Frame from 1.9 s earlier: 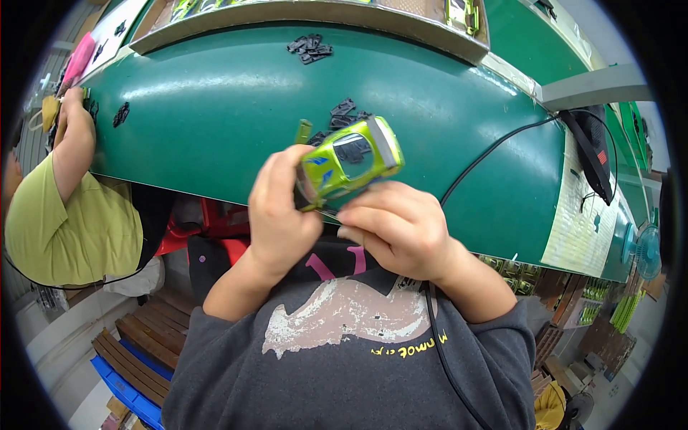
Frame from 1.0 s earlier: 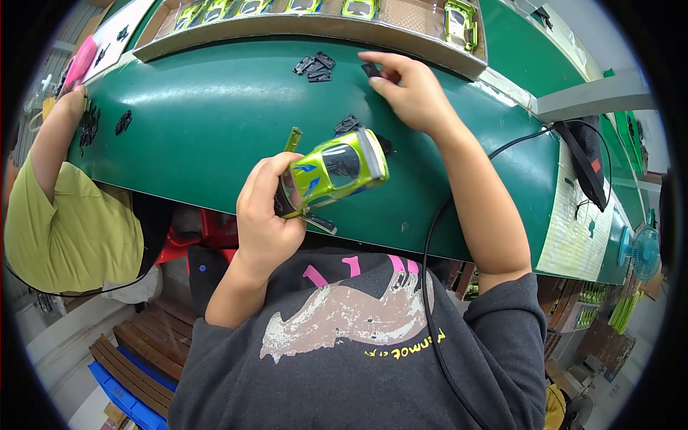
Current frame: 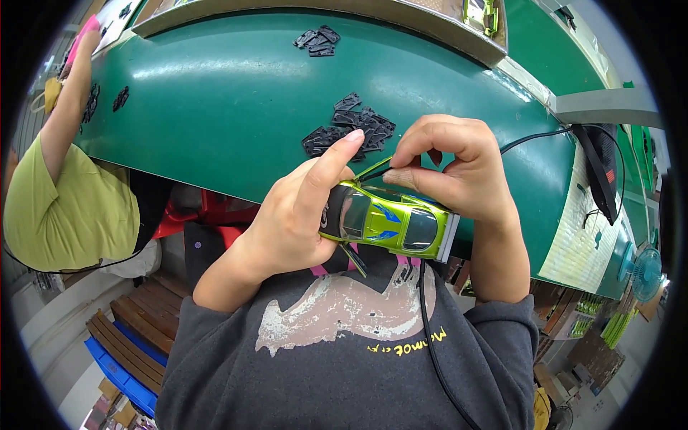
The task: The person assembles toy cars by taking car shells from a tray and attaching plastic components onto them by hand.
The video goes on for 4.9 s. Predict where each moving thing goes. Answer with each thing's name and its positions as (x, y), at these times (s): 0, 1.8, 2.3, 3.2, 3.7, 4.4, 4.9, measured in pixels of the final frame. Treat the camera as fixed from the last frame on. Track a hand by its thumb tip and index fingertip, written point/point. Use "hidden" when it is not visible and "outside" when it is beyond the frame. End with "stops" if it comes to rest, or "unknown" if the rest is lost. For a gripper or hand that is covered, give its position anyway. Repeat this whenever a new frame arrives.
lime green toy car shell: (385, 220) (335, 131) (348, 139) (389, 239) (385, 242) (366, 184) (398, 16)
small black plastic door panel: (376, 173) (264, 137) (297, 124) (382, 187) (373, 192) hidden hidden
left hand: (336, 216)/(357, 137) (309, 176)/(339, 159) (320, 157)/(351, 160) (351, 221)/(370, 157) (346, 233)/(377, 157) (341, 184)/(354, 116) (359, 27)/(359, 27)
right hand: (390, 176)/(397, 166) (376, 178)/(369, 168) (378, 185)/(368, 172) (394, 190)/(393, 174) (387, 191)/(388, 180) (379, 222)/(373, 151) (463, 107)/(497, 71)

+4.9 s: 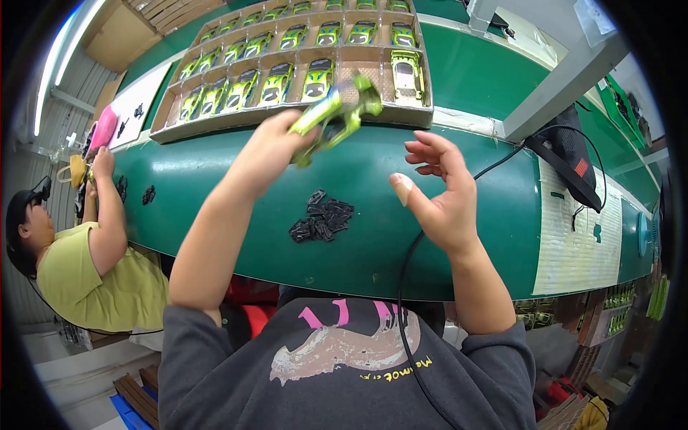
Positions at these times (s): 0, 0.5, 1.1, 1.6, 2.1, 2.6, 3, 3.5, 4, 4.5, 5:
lime green toy car shell: (333, 118) (364, 78) stops
lime green toy car shell: (317, 81) (323, 88) (331, 98) (343, 253) (355, 282) (333, 232) (315, 237) (296, 239) (309, 242) (354, 273) (358, 288)
small black plastic door panel: hidden hidden hidden hidden hidden hidden hidden hidden (332, 157) (367, 198) (343, 256)
left hand: (310, 136)/(313, 133) (351, 66)/(321, 72) (337, 105)/(313, 114) (304, 270)/(325, 217) (317, 273)/(340, 231) (302, 257)/(302, 222) (282, 264)/(278, 230) (273, 266)/(261, 234) (281, 266)/(273, 236) (322, 283)/(328, 250) (329, 290)/(318, 225)
right hand: (393, 179)/(416, 135) (394, 172)/(405, 145) (365, 195)/(388, 152) (351, 270)/(327, 246) (351, 265)/(342, 247) (354, 268)/(348, 258) (337, 289)/(325, 276) (297, 162)/(299, 151) (339, 160)/(325, 148) (367, 196)/(354, 177) (354, 255)/(353, 246)

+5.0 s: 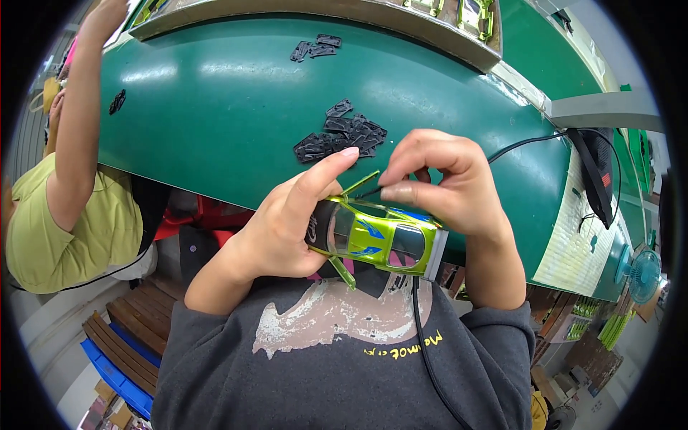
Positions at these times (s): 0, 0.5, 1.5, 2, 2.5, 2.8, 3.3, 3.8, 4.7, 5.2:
lime green toy car shell: (376, 235) (380, 246) (384, 259) (336, 139) (340, 142) (319, 128) (371, 244) (367, 254) (279, 155) (298, 112)
small black plastic door panel: (371, 192) (373, 195) (367, 204) (270, 135) (291, 126) (257, 130) (363, 194) (353, 203) (245, 130) (255, 98)
small black plastic door panel: hidden hidden hidden hidden hidden hidden hidden hidden (338, 98) (382, 129)
left hand: (338, 232)/(352, 144) (346, 244)/(371, 151) (325, 253)/(358, 220) (301, 193)/(335, 159) (303, 174)/(344, 166) (282, 175)/(331, 153) (341, 252)/(337, 179) (327, 243)/(339, 194) (262, 184)/(242, 148) (287, 153)/(255, 115)
right hand: (385, 194)/(389, 183) (378, 198)/(391, 185) (380, 207)/(376, 193) (382, 194)/(373, 177) (374, 186)/(364, 175) (388, 160)/(390, 131) (375, 198)/(370, 178) (365, 201)/(361, 192) (346, 100)/(339, 91) (391, 116)/(389, 111)

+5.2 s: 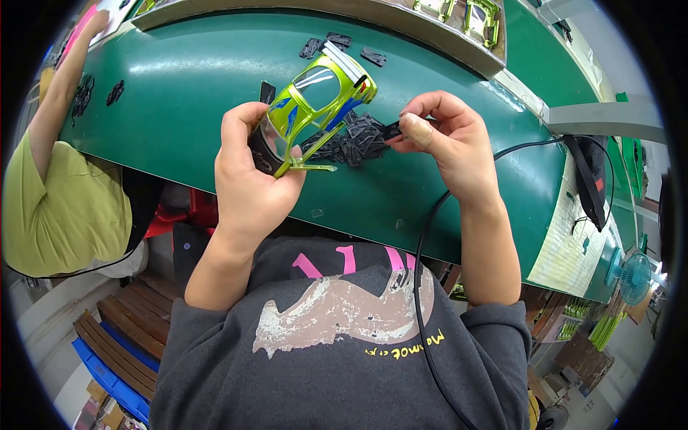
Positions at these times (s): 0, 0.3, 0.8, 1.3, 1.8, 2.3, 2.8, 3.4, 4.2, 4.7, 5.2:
lime green toy car shell: (310, 110) (343, 114) (365, 123) (367, 124) (362, 125) (357, 121) (348, 118) (349, 125) (341, 127) (354, 138) (347, 190)
small black plastic door panel: (267, 92) (283, 87) (305, 95) (306, 95) (313, 89) (310, 104) (300, 102) (299, 106) (280, 103) (301, 113) hidden
small black plastic door panel: (392, 130) (376, 149) (367, 165) (356, 170) (352, 169) (380, 173) (376, 170) (363, 184) (360, 176) (350, 191) (365, 80)
left hand: (296, 150)/(266, 110) (312, 152)/(292, 108) (321, 156)/(324, 115) (320, 156)/(325, 113) (325, 165)/(325, 104) (343, 176)/(356, 154) (335, 175)/(351, 160) (331, 181)/(347, 174) (316, 174)/(306, 104) (325, 183)/(322, 115) (324, 203)/(332, 110)
right hand: (402, 118)/(399, 113) (393, 151)/(393, 137) (385, 171)/(377, 154) (370, 177)/(362, 156) (362, 178)/(362, 168) (368, 176)/(390, 158) (370, 180)/(380, 159) (366, 190)/(374, 178) (353, 194)/(367, 163) (354, 198)/(363, 185) (359, 209)/(338, 148)

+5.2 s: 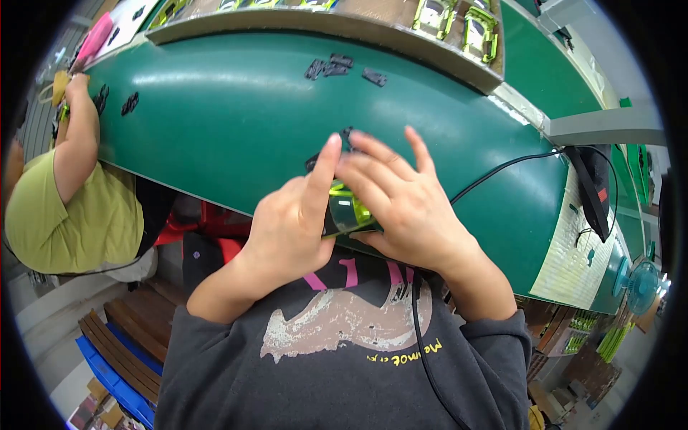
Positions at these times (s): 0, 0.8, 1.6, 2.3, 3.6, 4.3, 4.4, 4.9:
lime green toy car shell: (346, 206) outside (377, 2) stops
lime green toy car shell: (317, 3) (317, 3) outside (373, 126) (355, 193) (322, 160) (272, 138) (273, 144)
small black plastic door panel: (366, 101) (379, 7) hidden hidden hidden hidden hidden hidden
small black plastic door panel: (374, 76) (374, 76) (374, 76) (374, 76) (374, 76) (374, 76) (374, 76) (398, 94)
left hand: (327, 218)/(332, 131) outside outside (345, 159)/(298, 96) (309, 207)/(329, 164) (282, 186)/(285, 146) (255, 173)/(239, 136) (259, 177)/(242, 138)
right hand: (360, 225)/(340, 166) (401, 137)/(436, 94) (397, 142)/(421, 102) (374, 173)/(370, 119) (392, 200)/(397, 191) (352, 223)/(343, 210) (391, 131)/(371, 125) (418, 86)/(389, 79)

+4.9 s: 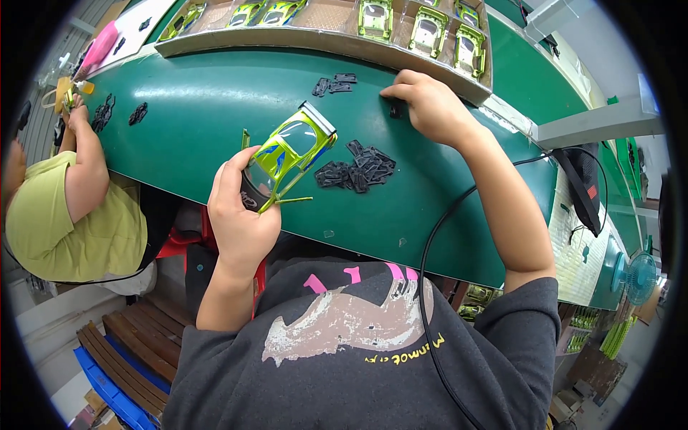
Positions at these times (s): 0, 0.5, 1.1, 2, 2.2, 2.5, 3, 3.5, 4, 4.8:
lime green toy car shell: (287, 154) (305, 156) (316, 163) (338, 154) (345, 152) (352, 149) (372, 154) (376, 158) (371, 155) (377, 146)
small black plastic door panel: (394, 109) (394, 116) (401, 109) (395, 163) (389, 169) (379, 181) (367, 193) (367, 197) (363, 198) (372, 186)
left hand: (269, 187)/(255, 149) (284, 185)/(272, 148) (290, 190)/(282, 154) (303, 181)/(307, 145) (310, 175)/(315, 140) (315, 176)/(322, 136) (323, 180)/(338, 136) (326, 185)/(343, 139) (325, 177)/(339, 137) (337, 188)/(342, 135)
right hand: (412, 101)/(386, 95) (407, 123)/(397, 109) (411, 119)/(407, 107) (404, 158)/(394, 157) (393, 168)/(387, 167) (388, 182)/(376, 175) (380, 195)/(367, 181) (375, 199)/(366, 185) (369, 215)/(362, 191) (379, 194)/(379, 179)

